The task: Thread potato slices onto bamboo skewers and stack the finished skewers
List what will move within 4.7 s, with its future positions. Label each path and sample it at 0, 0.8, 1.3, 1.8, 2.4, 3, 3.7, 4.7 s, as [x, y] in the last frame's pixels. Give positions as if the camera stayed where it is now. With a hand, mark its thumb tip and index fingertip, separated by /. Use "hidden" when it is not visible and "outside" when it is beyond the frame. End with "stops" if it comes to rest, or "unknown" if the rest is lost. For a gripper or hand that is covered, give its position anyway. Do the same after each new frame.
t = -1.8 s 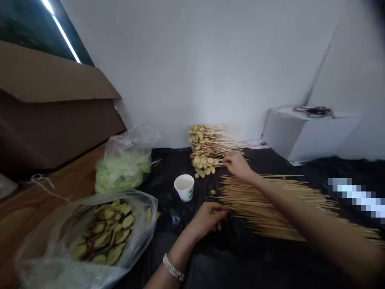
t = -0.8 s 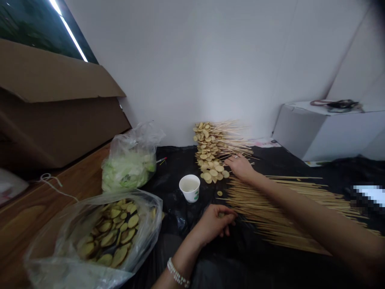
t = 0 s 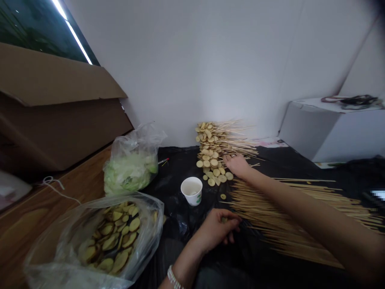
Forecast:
skewer with potato slices: [224, 178] [224, 177] [218, 172] [218, 175] [218, 175] [219, 172] [216, 174] [219, 175]
right hand: [228, 161]/[225, 159] [237, 174]/[235, 176] [227, 168]/[224, 169] [228, 166]/[224, 166] [232, 169]/[228, 167] [232, 172]/[228, 171] [215, 177]/[213, 175] [225, 166]/[223, 166]

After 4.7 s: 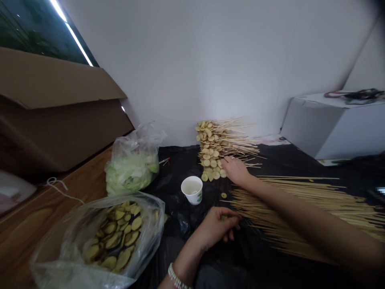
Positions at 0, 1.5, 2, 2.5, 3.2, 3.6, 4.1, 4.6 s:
right hand: [225, 165]/[223, 165] [217, 178]/[218, 172] [218, 175]/[220, 172] [241, 171]/[245, 171] [232, 167]/[229, 167] [235, 169]/[229, 165] [245, 169]/[240, 169] [267, 174]/[260, 176]

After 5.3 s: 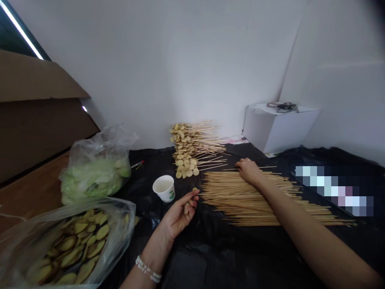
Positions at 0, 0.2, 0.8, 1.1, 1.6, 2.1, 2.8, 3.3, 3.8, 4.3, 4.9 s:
bamboo skewer: [248, 168] [246, 168] [224, 169] [205, 193] [214, 189] [217, 185] [218, 186] [218, 187] [218, 192] [218, 195] [219, 196]
round potato slice: hidden hidden [192, 201] [193, 202] [197, 194] [190, 192] [186, 190] stops
left hand: [192, 196]/[197, 190] [193, 198]/[196, 189] [184, 189]/[196, 186] [180, 187]/[195, 185] [191, 192]/[200, 191] [188, 192]/[189, 188] [185, 190]/[187, 188] [185, 190]/[186, 188] [185, 191]/[187, 190] stops
right hand: [239, 168]/[238, 170] [241, 167]/[239, 169] [218, 169]/[216, 169] [195, 194]/[196, 199] [201, 193]/[203, 194] [207, 183]/[206, 188] [209, 187]/[210, 194] [209, 188]/[212, 195] [207, 190]/[209, 198] [207, 193]/[209, 201] [208, 195]/[207, 202]

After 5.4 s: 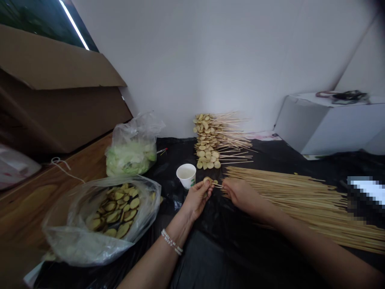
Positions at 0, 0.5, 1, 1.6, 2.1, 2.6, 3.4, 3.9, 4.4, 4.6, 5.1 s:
bamboo skewer: [242, 191] [242, 192] [241, 188] [241, 191] [242, 192] [241, 193] [242, 192] [236, 191] [233, 195] [231, 191] [228, 193]
round potato slice: [208, 181] [208, 181] [207, 180] [209, 180] [209, 181] [209, 182] [212, 183] [213, 182] stops
small handful of potato slices: hidden hidden [204, 193] hidden hidden hidden hidden [209, 199] hidden hidden hidden
left hand: [211, 181]/[212, 183] [212, 182]/[213, 183] [209, 178]/[210, 180] [212, 180]/[213, 182] [211, 180]/[212, 182] [212, 180]/[213, 183] [215, 182]/[217, 185] [216, 181]/[217, 184] [217, 183]/[220, 190] stops

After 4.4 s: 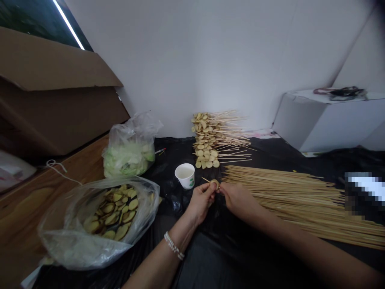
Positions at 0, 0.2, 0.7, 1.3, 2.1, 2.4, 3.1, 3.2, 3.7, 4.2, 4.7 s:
bamboo skewer: [232, 194] [230, 190] [226, 192] [233, 186] [233, 187] [232, 186] [235, 181] [238, 180] [241, 176] [238, 178] [238, 178]
round potato slice: [214, 184] [213, 182] [214, 183] [216, 175] [216, 176] [215, 175] [222, 178] [225, 177] [229, 172] [226, 174] [225, 174]
small handful of potato slices: hidden hidden hidden [208, 199] [211, 198] [209, 194] [209, 182] [208, 179] hidden hidden hidden
left hand: [216, 182]/[218, 189] [214, 180]/[216, 187] [215, 180]/[216, 188] [201, 176]/[215, 178] [207, 178]/[219, 185] [213, 186]/[214, 179] [209, 182]/[208, 179] [208, 181]/[208, 176] [206, 175]/[204, 184] [178, 174]/[180, 170] [181, 171]/[181, 167]
right hand: [223, 190]/[220, 194] [221, 188]/[221, 193] [222, 188]/[221, 194] [221, 182]/[221, 188] [219, 184]/[220, 191] [219, 186]/[216, 188] [228, 181]/[230, 186] [233, 180]/[234, 186] [236, 175]/[241, 182] [232, 177]/[234, 183] [231, 177]/[235, 184]

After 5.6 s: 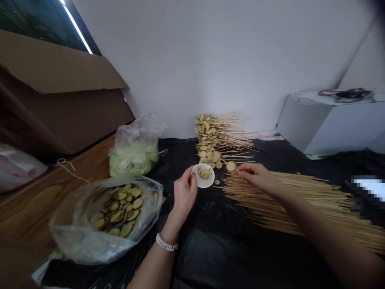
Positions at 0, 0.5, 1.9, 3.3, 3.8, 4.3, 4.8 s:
white paper cup: [203, 176] [218, 176] [226, 167] [191, 177] stops
bamboo skewer: [243, 173] [244, 184] [245, 172] [240, 172] [241, 177] [229, 189] [236, 181]
round potato slice: [231, 166] [231, 164] [232, 153] [227, 160] [227, 166] [216, 185] [223, 172]
small handful of potato slices: hidden hidden [211, 190] hidden [213, 198] [219, 203] [213, 202]
round potato slice: hidden hidden hidden hidden [214, 191] [220, 196] [224, 187]
left hand: [195, 174]/[197, 167] [209, 177]/[211, 174] [212, 183]/[218, 182] [182, 164]/[186, 165] [210, 180]/[222, 179] [211, 181]/[226, 185] [217, 180]/[224, 191]
right hand: [236, 172]/[236, 175] [232, 167]/[234, 176] [238, 162]/[235, 170] [232, 171]/[231, 165] [230, 179]/[227, 181] [226, 193]/[222, 195] [228, 185]/[231, 188]

